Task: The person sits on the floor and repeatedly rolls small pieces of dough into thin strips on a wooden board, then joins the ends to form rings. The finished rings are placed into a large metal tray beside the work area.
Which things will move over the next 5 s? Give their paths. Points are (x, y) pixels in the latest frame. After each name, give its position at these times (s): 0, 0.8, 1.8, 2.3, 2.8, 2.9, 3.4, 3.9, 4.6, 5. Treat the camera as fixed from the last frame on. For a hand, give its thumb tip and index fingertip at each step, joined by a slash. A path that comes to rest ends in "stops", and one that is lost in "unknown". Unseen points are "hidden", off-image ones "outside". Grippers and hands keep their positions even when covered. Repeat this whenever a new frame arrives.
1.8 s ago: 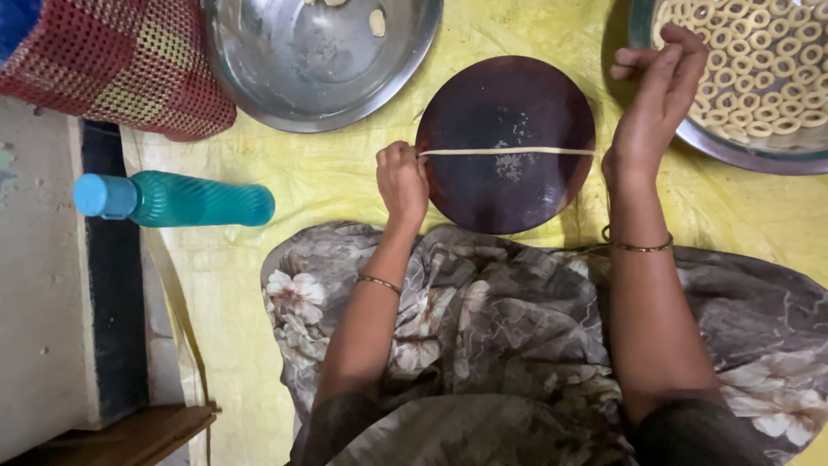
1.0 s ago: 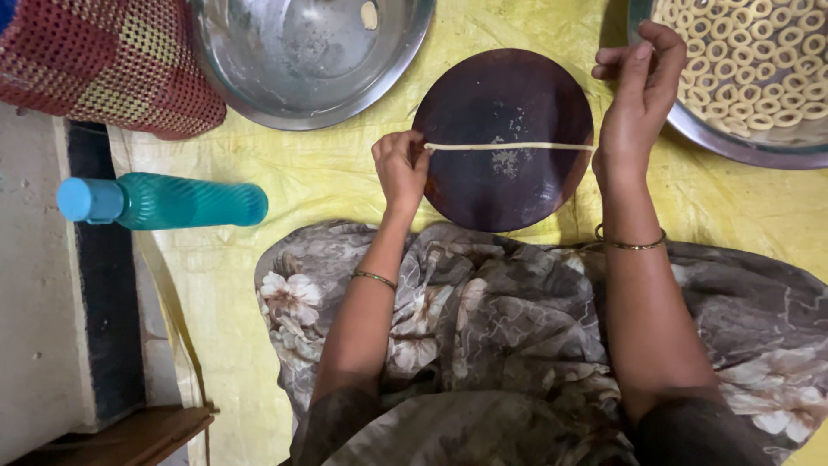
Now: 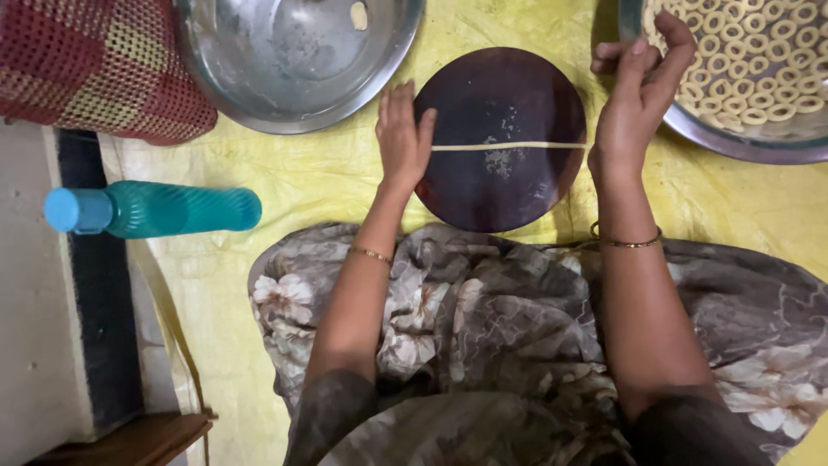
thin dough strip: (499, 145) (501, 144) (499, 126) (479, 129) (486, 139) (486, 137) (488, 138) (474, 143) (482, 132) (473, 138)
left hand: (433, 109)/(410, 81) (473, 114)/(449, 63) (433, 133)/(431, 126) (406, 140)/(404, 129) (508, 146)/(509, 119) (509, 144)/(511, 117) (504, 140)/(504, 124) (501, 135)/(505, 132) (501, 130)/(503, 133) (482, 106)/(495, 116)
right hand: (640, 40)/(653, 23) (646, 43)/(653, 25) (673, 34)/(663, 19) (607, 65)/(606, 56) (561, 147)/(566, 124) (561, 146)/(566, 126) (563, 128)/(564, 120) (540, 146)/(549, 110) (549, 124)/(551, 111) (537, 124)/(529, 111)

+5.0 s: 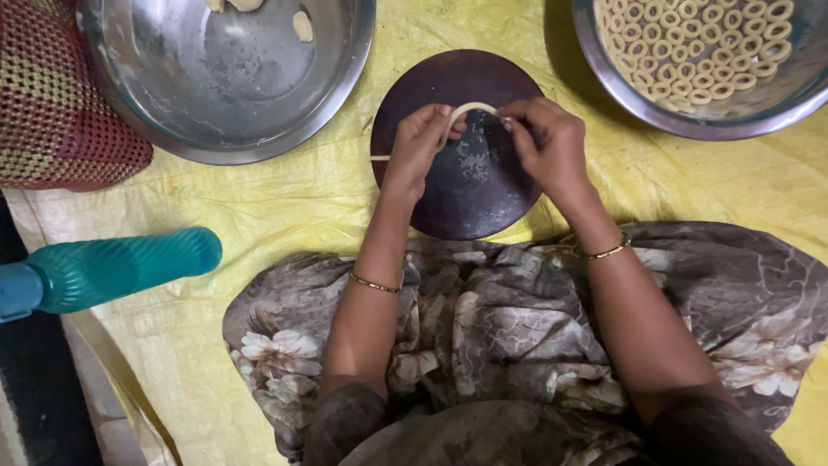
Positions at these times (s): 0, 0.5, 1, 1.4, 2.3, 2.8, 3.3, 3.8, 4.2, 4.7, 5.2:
thin dough strip: (441, 142) (436, 149) (435, 148) (438, 151) (443, 156) (422, 158) stops
small dough ring: hidden (476, 117) (482, 121) (476, 124) (496, 123) (488, 133) (460, 187) (422, 191) (393, 173) (361, 182) (410, 176)
left hand: (450, 110)/(463, 119) (466, 120)/(471, 118) (474, 128)/(478, 122) (466, 123)/(472, 123) (459, 116)/(464, 122) (471, 130)/(469, 112) (454, 181)/(451, 176) (405, 192)/(416, 188) (378, 187)/(386, 178) (357, 190)/(364, 177) (390, 187)/(406, 176)
right hand: (512, 124)/(503, 112) (485, 131)/(485, 124) (485, 128)/(500, 111) (493, 115)/(496, 103) (496, 118)/(492, 111) (491, 135)/(496, 93) (470, 193)/(472, 142) (467, 221)/(467, 184) (450, 233)/(449, 209) (435, 231)/(433, 210) (435, 202)/(439, 185)

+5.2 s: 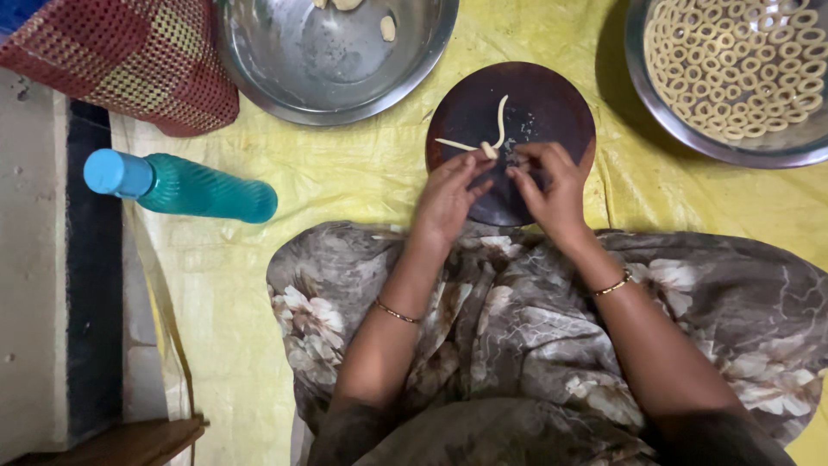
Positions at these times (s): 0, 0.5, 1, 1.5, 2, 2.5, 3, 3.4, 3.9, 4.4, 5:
small dough ring: (488, 151) (516, 157) (503, 173) (499, 172) (489, 165) (496, 174) (491, 169) (484, 174) (482, 162) (486, 158) (518, 157)
steel bowl of dough rings: (744, 65) (744, 65) (744, 65) (744, 65) (744, 65) (744, 65) (744, 65) (744, 65) (744, 65) (778, 58) (762, 92)
left hand: (468, 158)/(483, 153) (502, 174)/(511, 165) (505, 177)/(502, 160) (496, 170)/(492, 161) (484, 166)/(485, 166) (495, 178)/(491, 174) (481, 162)/(484, 168) (480, 162)/(483, 170) (476, 157)/(481, 161) (484, 166)/(480, 163) (488, 161)/(509, 160)
right hand: (511, 173)/(519, 157) (528, 161)/(528, 156) (516, 175)/(515, 171) (521, 171)/(514, 155) (518, 170)/(513, 157) (517, 176)/(501, 157) (515, 175)/(511, 157) (517, 173)/(512, 157) (543, 165)/(549, 143) (698, 125)/(695, 132) (531, 169)/(546, 145)

